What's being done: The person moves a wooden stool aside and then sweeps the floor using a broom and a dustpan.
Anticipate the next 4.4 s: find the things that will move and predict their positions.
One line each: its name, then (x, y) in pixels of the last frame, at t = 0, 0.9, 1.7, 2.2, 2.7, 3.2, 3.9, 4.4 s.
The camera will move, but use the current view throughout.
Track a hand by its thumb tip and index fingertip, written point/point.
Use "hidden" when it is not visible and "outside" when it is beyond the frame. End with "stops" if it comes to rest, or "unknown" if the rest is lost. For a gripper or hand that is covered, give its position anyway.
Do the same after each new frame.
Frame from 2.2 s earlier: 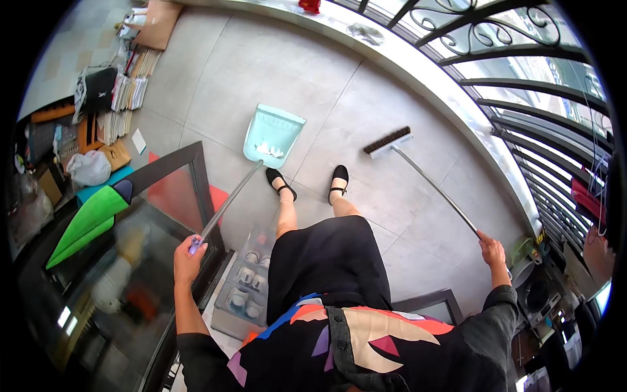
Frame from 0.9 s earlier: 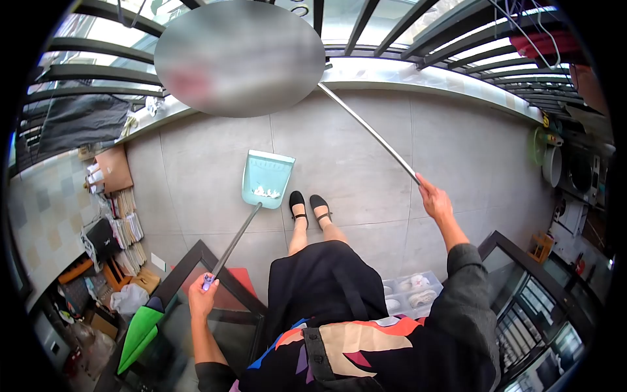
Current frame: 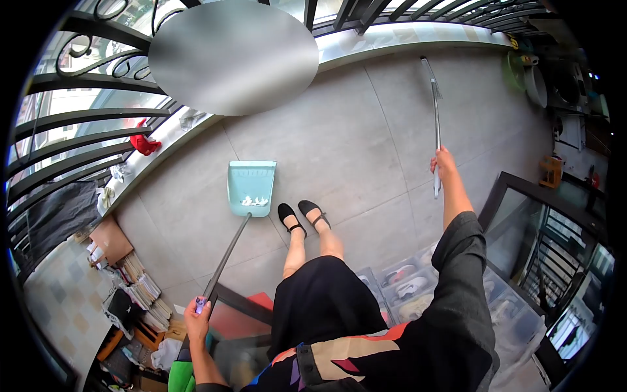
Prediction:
long-handled broom: (437, 122) (373, 169) (416, 111) (355, 174) (327, 164) (317, 197) (320, 204) (253, 186)
light blue long-handled dustpan: (252, 192) (256, 182) (252, 188) (242, 196) (228, 216) (210, 236) (200, 244) (200, 252)
left hand: (209, 303)/(207, 302) (211, 301)/(209, 301) (215, 305)/(212, 305) (217, 324)/(215, 324) (217, 332)/(216, 331) (206, 331)/(205, 330) (198, 328)/(197, 327) (201, 340)/(201, 338)
right hand: (437, 150)/(439, 145) (384, 240)/(388, 222) (412, 136)/(416, 129) (381, 249)/(383, 229) (339, 217)/(344, 198) (363, 265)/(358, 245) (383, 269)/(377, 253) (322, 214)/(312, 204)

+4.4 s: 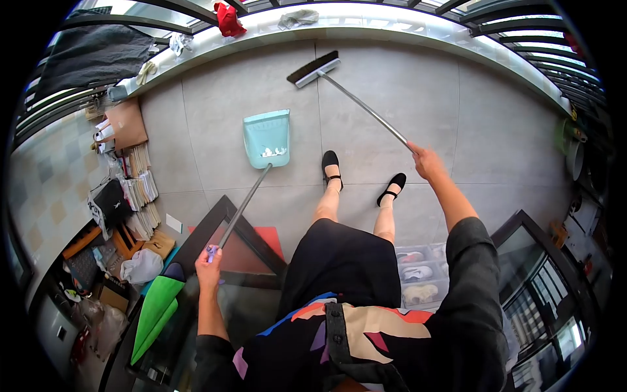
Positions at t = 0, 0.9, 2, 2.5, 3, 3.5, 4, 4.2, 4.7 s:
long-handled broom: (358, 101) (406, 134) (441, 170) (434, 187) (409, 191) (409, 195) (398, 190) (379, 183) (400, 209)
light blue long-handled dustpan: (267, 143) (274, 141) (358, 121) (357, 121) (367, 129) (382, 121) (370, 106) (365, 104) (405, 141)
left hand: (220, 251)/(219, 249) (241, 264)/(242, 264) (283, 223)/(280, 222) (271, 181)/(261, 181) (290, 154)/(274, 145) (324, 122)/(304, 110) (305, 107)/(290, 93) (295, 107)/(280, 93) (342, 124)/(328, 107)
right hand: (415, 155)/(408, 142) (460, 159)/(450, 149) (438, 219)/(441, 207) (427, 245)/(432, 233) (406, 253)/(411, 240) (394, 228)/(399, 219) (381, 240)/(385, 229) (361, 215)/(368, 207) (370, 260)/(375, 249)

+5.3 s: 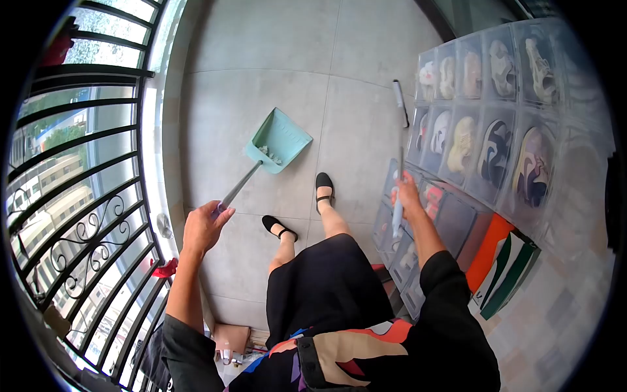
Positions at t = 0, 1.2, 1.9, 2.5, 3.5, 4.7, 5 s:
long-handled broom: (401, 157) (353, 79) outside outside outside outside outside
light blue long-handled dustpan: (276, 144) (300, 42) (252, 5) outside outside outside outside
left hand: (232, 210)/(220, 213) (248, 104)/(233, 115) (213, 71)/(215, 86) (208, 24)/(210, 31) outside (214, 2)/(221, 9) (214, 1)/(221, 10)
right hand: (397, 180)/(402, 171) (381, 128)/(377, 118) outside outside outside outside outside

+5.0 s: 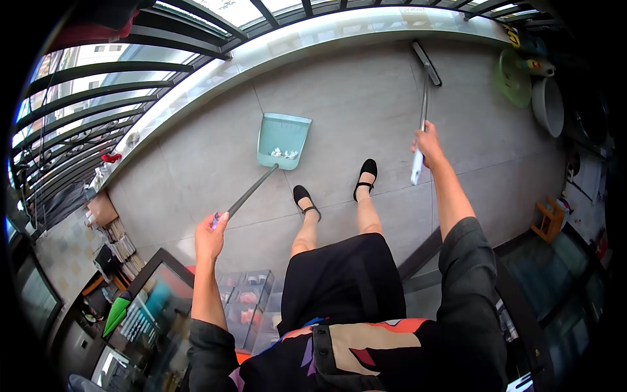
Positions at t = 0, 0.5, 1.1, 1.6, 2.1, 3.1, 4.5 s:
long-handled broom: (424, 104) (330, 146) (336, 132) (321, 135) (253, 128) (396, 130) (289, 224)
light blue long-handled dustpan: (282, 144) (250, 152) (231, 187) (229, 187) (229, 190) (235, 150) (248, 171)
left hand: (226, 216)/(224, 222) (212, 230)/(211, 238) (207, 265)/(208, 270) (206, 275)/(208, 278) (207, 278)/(208, 281) (199, 218)/(193, 220) (201, 214)/(191, 214)
right hand: (417, 133)/(424, 123) (341, 203)/(344, 180) (389, 192)/(383, 172) (381, 182)/(370, 163) (319, 148)/(306, 135) (405, 178)/(413, 164) (309, 283)/(314, 263)

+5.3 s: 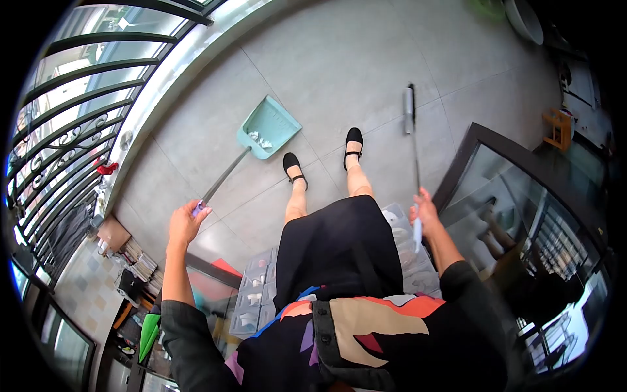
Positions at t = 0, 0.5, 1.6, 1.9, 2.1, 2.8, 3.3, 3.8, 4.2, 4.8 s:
long-handled broom: (415, 157) (328, 183) (353, 175) (390, 164) (409, 136) (325, 154) (471, 100) (528, 68) (530, 52) (524, 29)
light blue long-handled dustpan: (266, 130) (283, 129) (338, 119) (320, 117) (296, 123) (283, 120) (398, 50) (470, 1) outside outside
left hand: (209, 210)/(199, 208) (223, 197)/(212, 191) (276, 170)/(259, 162) (258, 181)/(242, 172) (224, 199)/(213, 198) (217, 203)/(209, 206) (313, 90)/(304, 107) outside outside outside
right hand: (415, 197)/(418, 190) (351, 245)/(351, 228) (368, 241)/(367, 225) (397, 231)/(401, 212) (411, 180)/(416, 164) (353, 233)/(353, 211) (477, 166)/(472, 151) (533, 95)/(528, 93) (532, 64)/(529, 65) (544, 63)/(537, 57)

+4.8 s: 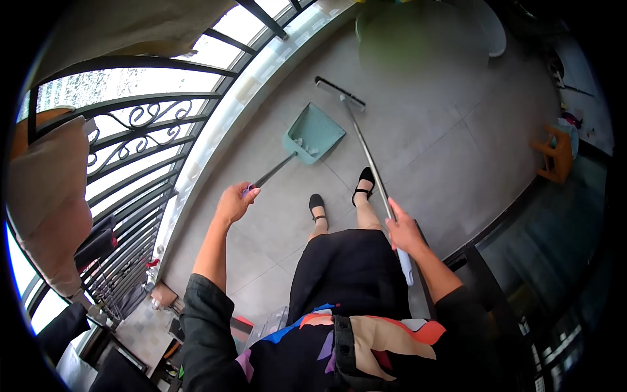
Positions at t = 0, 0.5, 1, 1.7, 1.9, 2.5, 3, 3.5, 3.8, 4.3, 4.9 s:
long-handled broom: (370, 161) (354, 141) (340, 146) (308, 200) (347, 193) (457, 186) (531, 192) (565, 177) (572, 171) (554, 196) (547, 182)
light blue long-handled dustpan: (312, 136) (294, 151) (271, 165) (271, 170) (290, 158) (407, 127) (513, 116) (543, 106) (552, 111) (556, 132) (557, 133)
left hand: (259, 188)/(252, 193) (255, 218)/(252, 224) (236, 234)/(237, 239) (232, 230)/(233, 235) (239, 216)/(238, 220) (327, 149)/(313, 153) (477, 90)/(459, 92) (531, 67)/(520, 68) (554, 86)/(548, 90) (559, 113)/(552, 118) (558, 119)/(553, 124)
right hand: (388, 221)/(391, 201) (367, 183)/(368, 164) (360, 190)/(361, 169) (335, 250)/(335, 232) (351, 250)/(359, 230) (434, 235)/(439, 222) (518, 209)/(518, 209) (559, 187)/(558, 186) (569, 178)/(568, 176) (549, 228)/(547, 220) (541, 221)/(542, 211)

